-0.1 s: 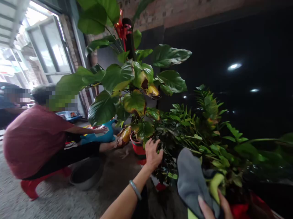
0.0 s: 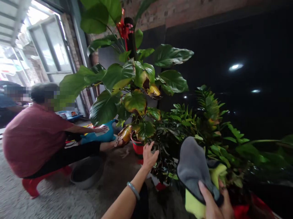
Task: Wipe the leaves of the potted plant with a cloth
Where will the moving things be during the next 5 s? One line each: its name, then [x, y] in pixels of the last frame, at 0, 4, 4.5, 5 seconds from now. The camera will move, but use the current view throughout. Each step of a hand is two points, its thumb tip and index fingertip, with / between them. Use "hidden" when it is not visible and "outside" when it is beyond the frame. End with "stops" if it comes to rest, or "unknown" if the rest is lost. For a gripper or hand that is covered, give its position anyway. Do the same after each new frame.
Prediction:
grey and yellow cloth: [198, 175] [166, 178] [157, 170] [180, 172]
left hand: [157, 152]/[155, 142] [155, 141]/[157, 138] unknown
right hand: [195, 179]/[206, 171] [176, 178]/[178, 166] [167, 168]/[168, 155] [188, 170]/[191, 166]

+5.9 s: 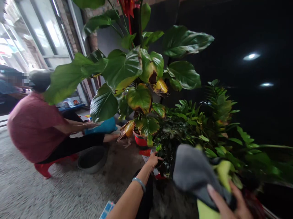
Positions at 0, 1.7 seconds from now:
grey and yellow cloth: [201, 178] [166, 176]
right hand: [206, 179]/[221, 172] [168, 175]/[170, 166]

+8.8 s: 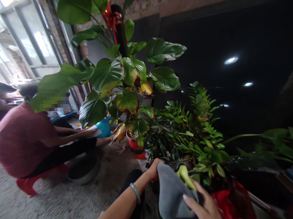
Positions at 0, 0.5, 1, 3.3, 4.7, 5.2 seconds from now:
grey and yellow cloth: [176, 192] [173, 182] [171, 182] [162, 148] hidden [155, 159]
right hand: [193, 184]/[194, 174] [183, 177]/[185, 166] [179, 177]/[181, 168] [163, 155]/[172, 146] unknown

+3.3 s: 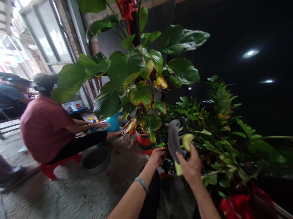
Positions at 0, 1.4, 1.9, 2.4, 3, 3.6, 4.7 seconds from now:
grey and yellow cloth: [178, 145] hidden [169, 156] [168, 161] [171, 177] [173, 177] [211, 149]

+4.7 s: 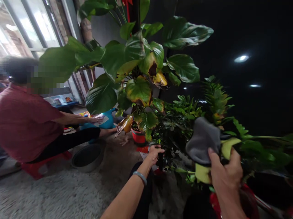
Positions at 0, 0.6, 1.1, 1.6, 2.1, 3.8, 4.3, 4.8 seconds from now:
grey and yellow cloth: [207, 147] [194, 148] [172, 145] [192, 151] [169, 151] [193, 196] [181, 186] [178, 184]
left hand: [164, 151]/[160, 146] [163, 152]/[160, 147] [165, 149]/[162, 147] [164, 151]/[162, 147] [165, 151]/[163, 149] [185, 160]/[178, 164] [178, 152]/[175, 159] [175, 152]/[175, 158]
right hand: [205, 149]/[216, 146] [192, 150]/[197, 147] [176, 149]/[180, 140] [192, 153]/[199, 148] [175, 150]/[178, 142] [217, 192]/[218, 184] [203, 180]/[203, 172] [199, 180]/[197, 171]

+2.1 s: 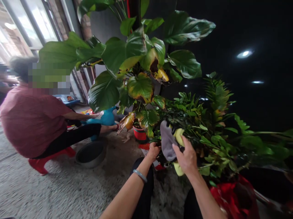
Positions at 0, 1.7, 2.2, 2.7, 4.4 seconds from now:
grey and yellow cloth: [171, 146] [194, 188] [182, 179] [179, 177] [264, 175]
left hand: [166, 147]/[164, 145] [186, 155]/[179, 159] [179, 147]/[176, 154] [176, 148]/[176, 153] [179, 151]/[179, 155]
right hand: [176, 146]/[179, 137] [217, 184]/[218, 177] [204, 174]/[204, 166] [200, 174]/[198, 165] [267, 172]/[292, 178]

